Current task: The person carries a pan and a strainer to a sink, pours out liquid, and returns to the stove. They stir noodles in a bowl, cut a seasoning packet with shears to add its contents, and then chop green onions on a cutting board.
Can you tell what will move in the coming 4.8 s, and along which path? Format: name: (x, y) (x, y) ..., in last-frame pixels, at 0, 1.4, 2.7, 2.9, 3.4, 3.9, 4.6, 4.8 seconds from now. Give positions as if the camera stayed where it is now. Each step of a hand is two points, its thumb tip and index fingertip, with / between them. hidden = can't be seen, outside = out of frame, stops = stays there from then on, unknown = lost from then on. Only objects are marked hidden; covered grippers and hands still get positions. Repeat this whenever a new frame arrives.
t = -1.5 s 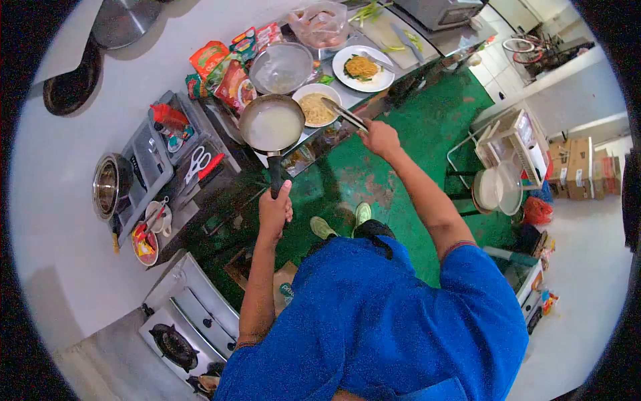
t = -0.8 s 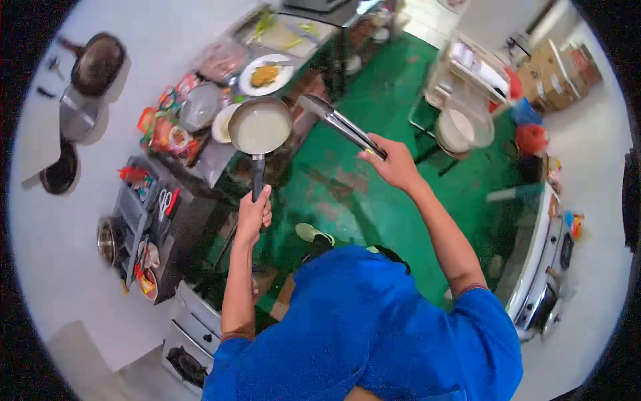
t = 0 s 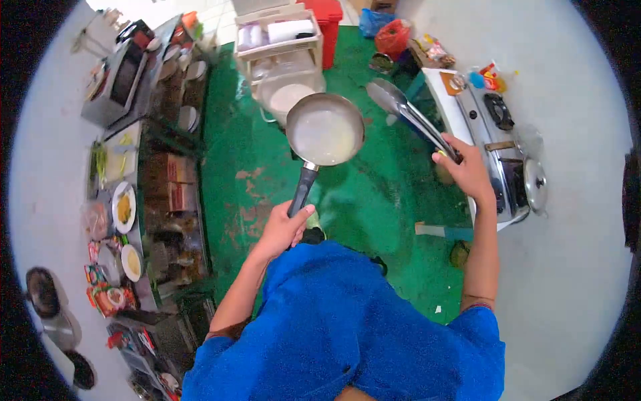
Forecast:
steel saucepan with black handle: (324, 131) (494, 83) (483, 64) (492, 67) (513, 77) (562, 140) (535, 352) (521, 380)
metal tongs: (414, 118) hidden (465, 100) (465, 100) (465, 100) hidden hidden hidden
wire strainer with wooden handle: hidden (527, 140) (527, 140) (527, 140) (530, 124) (564, 186) (510, 371) (498, 395)
left hand: (312, 204)/(302, 216) (479, 98)/(471, 97) (474, 74)/(465, 75) (480, 76)/(470, 76) (495, 81)/(486, 79) (545, 129)/(537, 124) (532, 342)/(532, 336) (521, 371)/(521, 365)
right hand: (436, 155)/(444, 138) (452, 119)/(460, 118) (489, 107)/(492, 111) (494, 140)/(500, 153) (502, 137)/(503, 145) (531, 229)/(531, 235) (479, 369)/(474, 373) (478, 386)/(472, 390)

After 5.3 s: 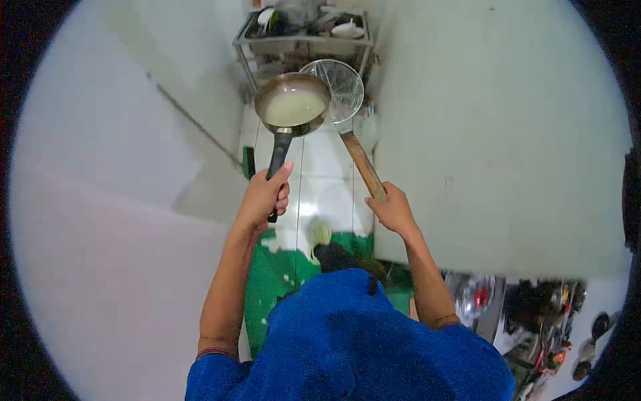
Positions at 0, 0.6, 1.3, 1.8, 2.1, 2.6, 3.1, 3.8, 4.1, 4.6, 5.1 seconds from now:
steel saucepan with black handle: (292, 105) outside outside (320, 8) (324, 9) (328, 6) (338, 6) outside outside outside (313, 5)
wire strainer with wooden handle: (334, 92) (326, 3) (332, 4) (333, 7) (337, 7) (339, 8) (335, 12) (339, 11) (339, 8) outside outside
left hand: (291, 159)/(279, 182) (310, 5)/(304, 13) (322, 10)/(314, 16) (325, 20)/(316, 27) (330, 22)/(321, 27) (326, 23)/(319, 23) (319, 19)/(316, 19) (320, 11)/(313, 17) (305, 13)/(301, 20) (286, 16)/(282, 22) (300, 21)/(294, 26)
right hand: (369, 195)/(378, 190) (352, 43)/(357, 44) (360, 30)/(365, 32) (364, 31)/(368, 34) (366, 30)/(370, 32) (367, 31)/(371, 34) (366, 36)/(370, 38) (368, 39)/(371, 40) (371, 39)/(374, 41) (377, 34)/(379, 33) (352, 22)/(359, 23)

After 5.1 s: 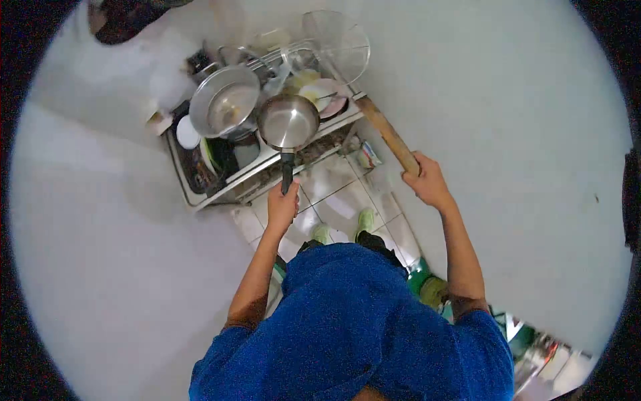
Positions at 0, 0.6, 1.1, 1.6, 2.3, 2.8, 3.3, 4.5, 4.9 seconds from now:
steel saucepan with black handle: (288, 123) (466, 221) (481, 352) (488, 385) outside outside outside stops
wire strainer with wooden handle: (333, 50) (469, 200) (488, 332) (498, 385) outside outside outside outside hidden
left hand: (298, 178)/(294, 191) (426, 255)/(413, 256) (462, 354)/(458, 351) (481, 379)/(482, 374) outside outside outside (519, 381)/(519, 377) (531, 357)/(530, 354)
right hand: (406, 169)/(410, 160) (439, 335)/(445, 330) (421, 396)/(426, 397) (457, 400)/outside outside outside outside outside (513, 380)/(513, 380)

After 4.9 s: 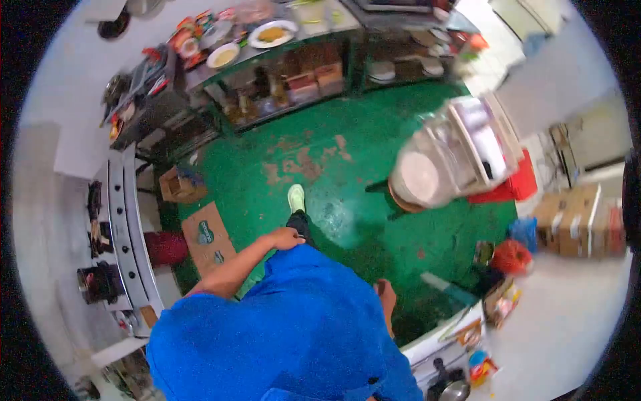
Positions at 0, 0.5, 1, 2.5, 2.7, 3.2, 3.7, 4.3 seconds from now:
white bowl of noodles: (223, 55) (223, 55) (223, 55) (218, 48) (218, 49) (213, 43) (221, 13) outside
metal fork: hidden hidden hidden (325, 55) (328, 42) (254, 60) (269, 47) (345, 37)
left hand: (303, 239)/(296, 239) (214, 131)/(218, 134) (215, 74)/(220, 82) (215, 68)/(215, 70) (215, 71)/(215, 72) (210, 65)/(210, 69) (218, 30)/(223, 36) outside/(297, 4)
right hand: (374, 284)/(380, 278) (356, 169)/(356, 172) (332, 102)/(332, 105) (297, 27)/(303, 30) (291, 13)/(294, 16) (237, 22)/(240, 24) (246, 4)/(250, 7) outside

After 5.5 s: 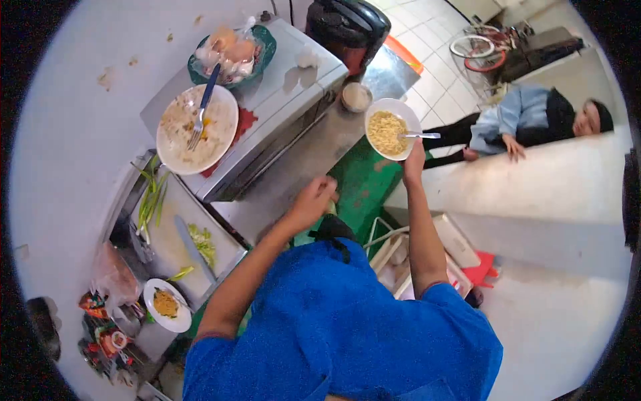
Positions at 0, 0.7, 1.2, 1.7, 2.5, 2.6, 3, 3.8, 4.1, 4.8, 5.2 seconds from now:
white bowl of noodles: (392, 129) (399, 76) (398, 71) (325, 136) stops
gray-blue kitchen knife: (194, 248) (194, 248) (194, 248) (194, 248) (174, 259) (176, 254) (160, 267) (128, 307) stops
small green seasoning packet: (150, 315) (150, 315) (150, 315) (150, 315) (150, 315) (150, 315) (150, 315) (150, 315) (151, 314) (128, 340) (126, 318)
steel kitchen shears: (141, 244) (141, 244) (141, 244) (141, 244) (141, 244) (141, 244) (141, 244) (141, 244) (143, 246) (137, 264) (117, 306)
left hand: (334, 181)/(334, 182) (280, 279)/(281, 280) (284, 304)/(288, 306) (267, 347)/(267, 347) (185, 295)/(182, 288) (183, 280)/(179, 273) (151, 302)/(151, 300) (152, 321)/(154, 323) (152, 317)/(155, 319) (134, 345)/(130, 339) (130, 327)/(126, 315)
right hand: (418, 136)/(409, 134) (397, 81)/(400, 78) (408, 88)/(416, 87) (281, 248)/(288, 244) (195, 270)/(199, 260) (196, 260)/(202, 252) (191, 270)/(189, 259) (165, 298)/(165, 291) (146, 259)/(148, 252) (141, 281)/(144, 280) (119, 323)/(123, 319)

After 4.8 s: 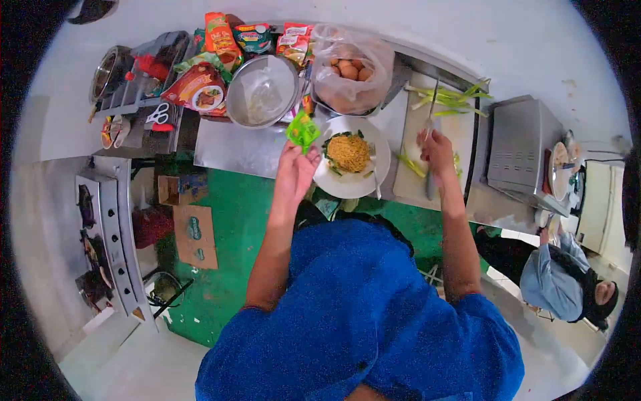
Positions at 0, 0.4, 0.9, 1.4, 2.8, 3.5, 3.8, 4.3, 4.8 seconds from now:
small green seasoning packet: (303, 130) (375, 125) (356, 94) (380, 91) (472, 152) (490, 169) (485, 161) (471, 141) (460, 124)
steel kitchen shears: (431, 118) (414, 114) (417, 96) (402, 142) (475, 203) (498, 198) (493, 184) (482, 160) (477, 161)
left hand: (296, 143)/(300, 131) (366, 137)/(372, 122) (351, 99)/(362, 98) (373, 98)/(382, 102) (475, 154)/(478, 153) (491, 171)/(492, 168) (486, 163)/(488, 159) (472, 142)/(474, 141) (459, 127)/(462, 126)
right hand: (421, 131)/(418, 133) (401, 126)/(398, 129) (398, 122)/(411, 133) (386, 180)/(416, 178) (464, 223)/(472, 230) (495, 222)/(505, 222) (491, 207)/(502, 210) (478, 181)/(493, 187) (473, 182)/(489, 185)

